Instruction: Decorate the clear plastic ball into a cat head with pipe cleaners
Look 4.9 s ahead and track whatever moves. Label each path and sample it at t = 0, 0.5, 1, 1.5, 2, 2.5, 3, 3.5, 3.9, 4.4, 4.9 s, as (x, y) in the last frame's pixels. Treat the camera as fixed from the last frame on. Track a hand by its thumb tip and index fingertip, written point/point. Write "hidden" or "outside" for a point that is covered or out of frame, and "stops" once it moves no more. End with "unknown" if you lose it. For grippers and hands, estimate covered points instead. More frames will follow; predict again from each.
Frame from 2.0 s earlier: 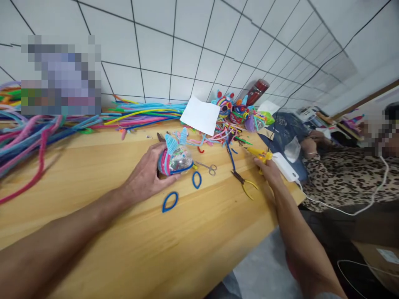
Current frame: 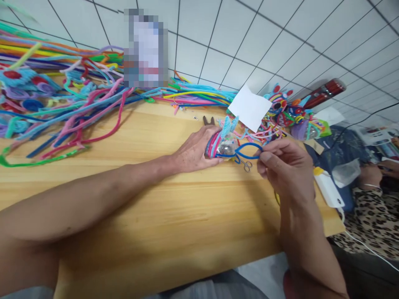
dark blue pipe cleaner loop: (249, 151) (232, 147) (232, 148) (232, 148) (230, 149) (228, 149) stops
left hand: (225, 163)/(224, 130) (225, 164)/(226, 130) (221, 152)/(225, 131) (221, 152)/(224, 131) (220, 152)/(222, 131) stops
right hand: (256, 153)/(260, 150) (237, 147)/(240, 144) (237, 147)/(238, 145) (237, 148)/(237, 145) (237, 146)/(234, 144) (234, 144)/(236, 138) (234, 145)/(234, 140) stops

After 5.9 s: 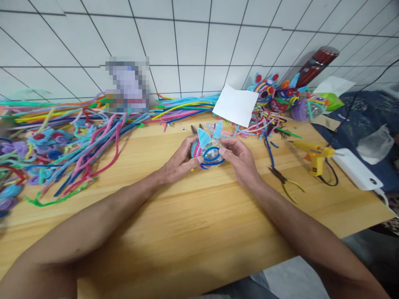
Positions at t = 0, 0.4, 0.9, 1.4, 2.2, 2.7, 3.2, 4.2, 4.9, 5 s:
left hand: (203, 160)/(203, 138) (203, 160)/(203, 139) (204, 153)/(203, 142) (208, 151)/(203, 142) (201, 161)/(202, 142) stops

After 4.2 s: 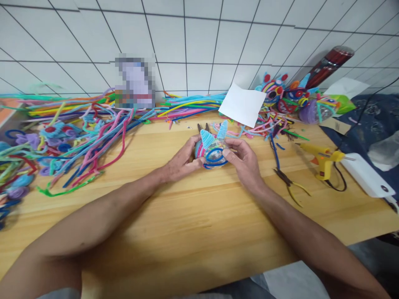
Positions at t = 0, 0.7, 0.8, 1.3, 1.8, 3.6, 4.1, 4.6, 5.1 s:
yellow hot glue gun: (325, 158) (325, 158) (325, 158) (325, 158) (325, 158) (324, 157) (290, 155) (255, 160) (251, 161)
left hand: (206, 162)/(208, 138) (206, 162)/(208, 138) (205, 161)/(208, 137) (206, 162)/(208, 137) (209, 165)/(208, 152) (211, 164)/(215, 155) stops
right hand: (221, 149)/(224, 143) (221, 150)/(225, 143) (221, 150)/(225, 143) (221, 149)/(225, 143) (220, 150)/(224, 143) (309, 163)/(324, 168) (278, 166)/(268, 163) (248, 169)/(248, 174) (246, 169)/(251, 178)

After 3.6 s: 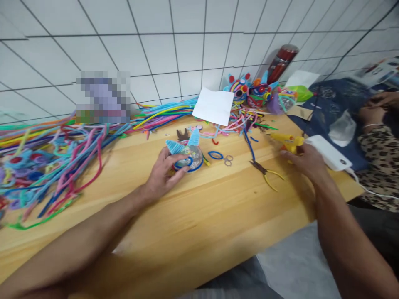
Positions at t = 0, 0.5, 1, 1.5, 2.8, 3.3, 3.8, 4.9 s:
yellow hot glue gun: (291, 143) (251, 148) (227, 156) (223, 157) stops
right hand: (278, 150)/(291, 152) (239, 159)/(236, 158) (220, 166)/(224, 170) (218, 167)/(226, 173) (215, 166)/(226, 173) (215, 166)/(224, 173) stops

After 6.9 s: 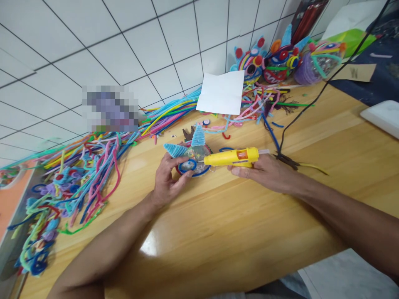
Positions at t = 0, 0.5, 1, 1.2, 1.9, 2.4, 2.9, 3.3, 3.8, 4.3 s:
right hand: (228, 169)/(229, 172) (227, 169)/(230, 174) (227, 169)/(231, 173) (226, 168)/(231, 172) (226, 169)/(233, 173) (228, 169)/(240, 175) (224, 169)/(234, 174) (224, 169)/(234, 173) (225, 168)/(233, 173) (225, 169)/(238, 176)

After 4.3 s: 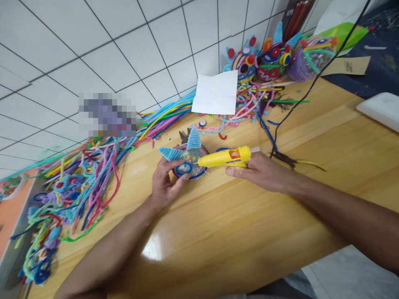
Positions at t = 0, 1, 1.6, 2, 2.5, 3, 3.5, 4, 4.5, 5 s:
yellow hot glue gun: (228, 158) (227, 157) (226, 158) (227, 158) (226, 158) (227, 158) (228, 159) (227, 159) (228, 156) (355, 90)
right hand: (220, 170)/(235, 176) (219, 168)/(230, 174) (219, 168)/(228, 174) (220, 169)/(231, 176) (220, 169)/(227, 176) (220, 168)/(229, 177) (223, 170)/(232, 178) (221, 171)/(234, 178) (222, 168)/(230, 174) (320, 106)/(306, 114)

